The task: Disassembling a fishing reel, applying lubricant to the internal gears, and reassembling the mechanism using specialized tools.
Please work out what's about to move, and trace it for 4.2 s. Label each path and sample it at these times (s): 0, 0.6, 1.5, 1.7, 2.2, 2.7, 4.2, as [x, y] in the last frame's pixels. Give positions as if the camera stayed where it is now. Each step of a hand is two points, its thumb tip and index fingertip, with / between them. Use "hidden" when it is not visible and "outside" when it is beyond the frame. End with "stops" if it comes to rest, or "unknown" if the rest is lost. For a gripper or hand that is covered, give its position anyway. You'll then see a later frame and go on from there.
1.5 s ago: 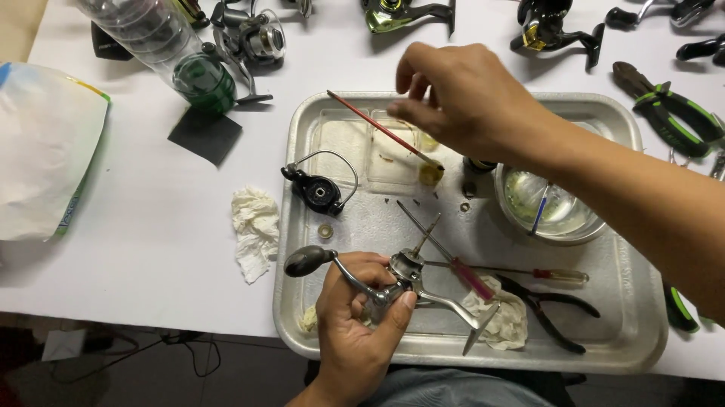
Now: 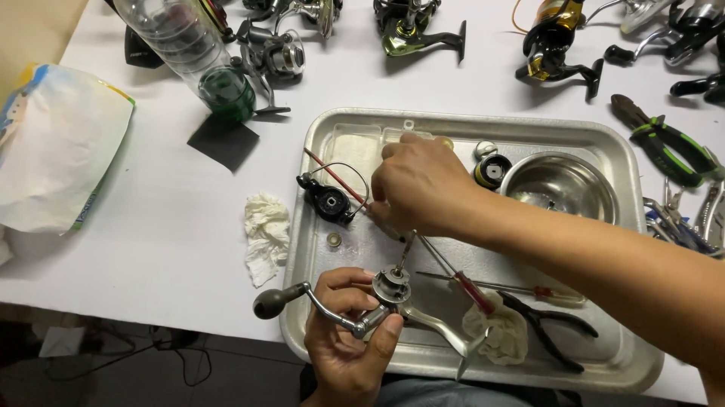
red-handled paintbrush: [353, 194] [378, 168] [385, 135] stops
silver fishing reel body: [390, 296] [391, 298] [394, 295] [394, 296] [393, 296] [394, 290] [466, 299]
reel crank handle with dark knob: [312, 298] [313, 298] [316, 295] [316, 295] [317, 294] [319, 287] [398, 309]
left hand: [396, 318]/[373, 307] [394, 318]/[372, 311] [397, 317]/[375, 308] [397, 318]/[375, 308] [398, 318]/[376, 308] [399, 312]/[377, 302] [391, 295]/[387, 294]
right hand: [372, 202]/[384, 205] [398, 177]/[411, 179] [399, 154]/[408, 144] [400, 154]/[408, 146] [400, 155]/[406, 141] [593, 198]/[551, 169] [564, 320]/[552, 369]

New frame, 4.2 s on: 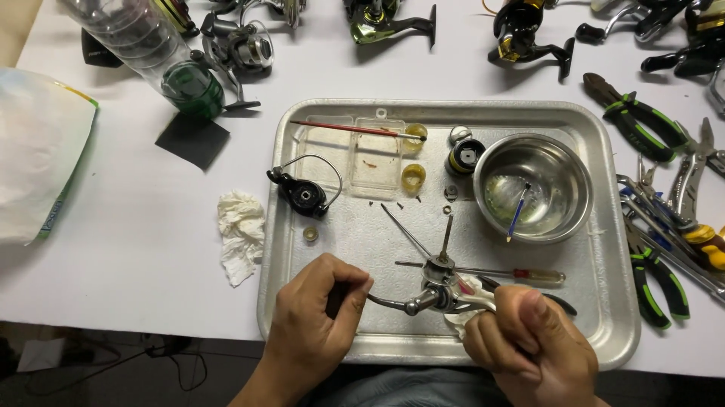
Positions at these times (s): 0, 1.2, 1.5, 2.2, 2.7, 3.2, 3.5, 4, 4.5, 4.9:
silver fishing reel body: [439, 284] [452, 276] [444, 279] [427, 287] [420, 295] [439, 282] [448, 271] [434, 272] [444, 276] [458, 259]
reel crank handle with dark knob: [374, 298] [398, 329] [402, 343] [394, 335] [363, 297] [371, 315] [401, 332] [404, 311] [369, 285] [411, 325]
left hand: [366, 285]/[362, 285] [402, 349]/[383, 354] [420, 376]/[397, 384] [418, 351]/[395, 357] [360, 277]/[343, 287] [362, 328]/[356, 335] [401, 371]/[394, 375] [412, 349]/[421, 352] [355, 290]/[352, 290] [413, 367]/[409, 360]
right hand: [535, 299]/[526, 349] [546, 313]/[528, 360] [530, 314]/[517, 363] [494, 322]/[490, 367] [489, 320]/[491, 367] [530, 302]/[524, 350] [538, 296]/[529, 346] [501, 293]/[500, 340] [534, 306]/[527, 354] [550, 298]/[538, 346]

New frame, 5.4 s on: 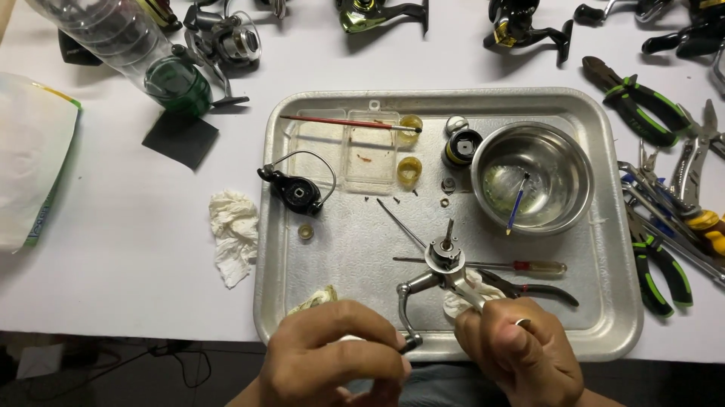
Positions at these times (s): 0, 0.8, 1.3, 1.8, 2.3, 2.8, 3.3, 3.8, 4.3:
silver fishing reel body: [446, 266] [457, 261] [447, 262] [459, 266] [444, 278] [423, 278] [429, 288] [428, 263] [439, 243]
reel crank handle with dark knob: [404, 324] [380, 295] [408, 333] [458, 350] [445, 354] [432, 357] [445, 373] [384, 338] [389, 292]
left hand: [411, 364]/[405, 367] [373, 312]/[365, 310] [410, 402]/[402, 367] [383, 307]/[385, 298] [409, 304]/[422, 285] [408, 302]/[396, 291] [412, 310]/[396, 294] [378, 283]/[396, 269] [406, 316]/[380, 291]
right hand: [508, 328]/[509, 365] [557, 328]/[538, 366] [577, 261]/[564, 316] [597, 245]/[586, 300] [570, 255]/[563, 307] [527, 255]/[510, 294] [539, 258]/[508, 294] [544, 292]/[515, 308] [533, 308]/[503, 311]

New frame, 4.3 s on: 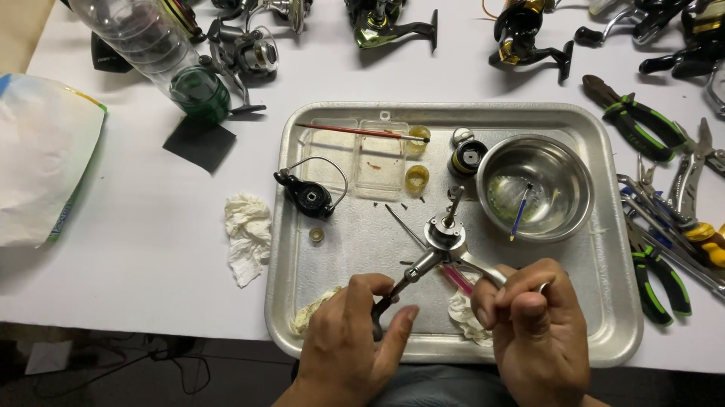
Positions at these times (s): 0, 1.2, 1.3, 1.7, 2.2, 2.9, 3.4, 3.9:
silver fishing reel body: [446, 242] [472, 264] [456, 270] [472, 258] [473, 251] [469, 239] [478, 243] [473, 246]
reel crank handle with dark knob: [397, 288] [391, 276] [380, 264] [394, 271] [396, 267] [424, 281] [424, 279] [409, 276]
left hand: [413, 312]/[388, 288] [383, 280]/[369, 270] [369, 262]/[353, 251] [385, 273]/[365, 269] [388, 275]/[370, 259] [425, 315]/[409, 287] [413, 301]/[413, 295] [391, 298]/[391, 287]
right hand: [535, 300]/[506, 305] [563, 326]/[552, 365] [535, 321]/[529, 359] [570, 313]/[553, 354] [568, 307]/[549, 342] [540, 282]/[526, 319] [552, 296]/[537, 331] [524, 307]/[519, 342]

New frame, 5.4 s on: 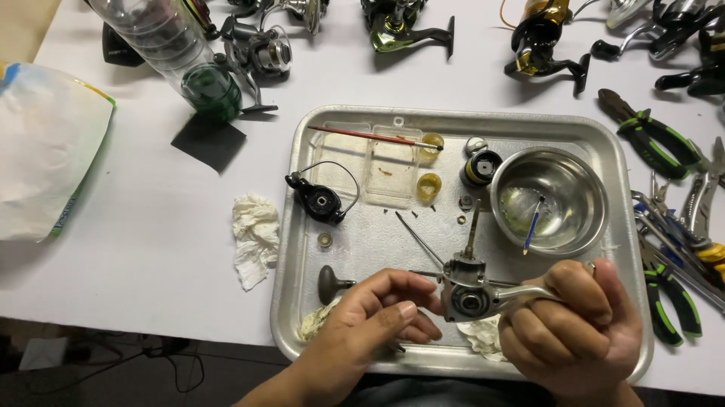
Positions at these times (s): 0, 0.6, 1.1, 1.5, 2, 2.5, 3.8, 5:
silver fishing reel body: [468, 292] [435, 326] [336, 280] [324, 268] [347, 265] [343, 261] [382, 291] [392, 315]
small dark screw: [413, 214] [413, 214] [413, 214] [413, 214] [413, 214] [413, 214] [424, 288] [419, 307]
left hand: [414, 307]/[431, 290] [425, 347]/[399, 320] [329, 307]/[308, 286] [328, 295]/[292, 281] [343, 288]/[318, 271] [342, 285]/[326, 247] [399, 316]/[365, 269] [423, 348]/[369, 293]
right hand: [602, 262]/[602, 316] [539, 271]/[498, 302] [455, 221]/[456, 214] [412, 222]/[436, 214] [421, 216]/[438, 215] [440, 202]/[444, 203] [433, 289]/[434, 292] [426, 308]/[430, 300]

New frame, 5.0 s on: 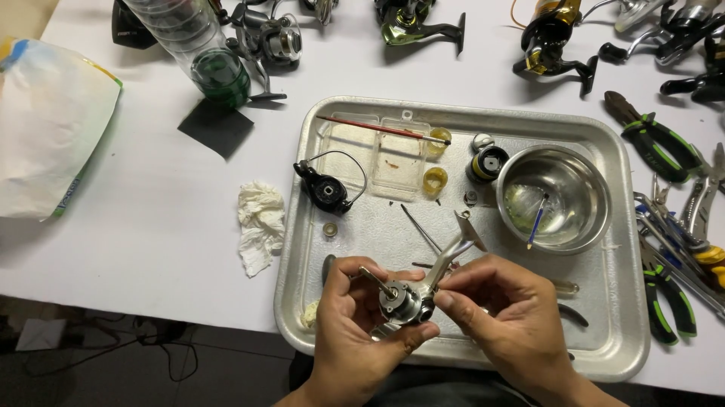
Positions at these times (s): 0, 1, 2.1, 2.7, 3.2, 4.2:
silver fishing reel body: [407, 302] [345, 258] [405, 271] [406, 269] [407, 265] [414, 263]
small dark screw: [437, 202] hidden [416, 283] hidden hidden hidden
left hand: [438, 334]/[384, 279] [362, 280]/[315, 259] [432, 293]/[381, 271] [439, 294]/[384, 272] [433, 291]/[385, 274] [434, 291]/[391, 274]
right hand: [438, 297]/[442, 289] [435, 192]/[451, 198] [424, 284]/[421, 279] [430, 286]/[425, 283] [432, 275]/[427, 274] [427, 279]/[434, 274]

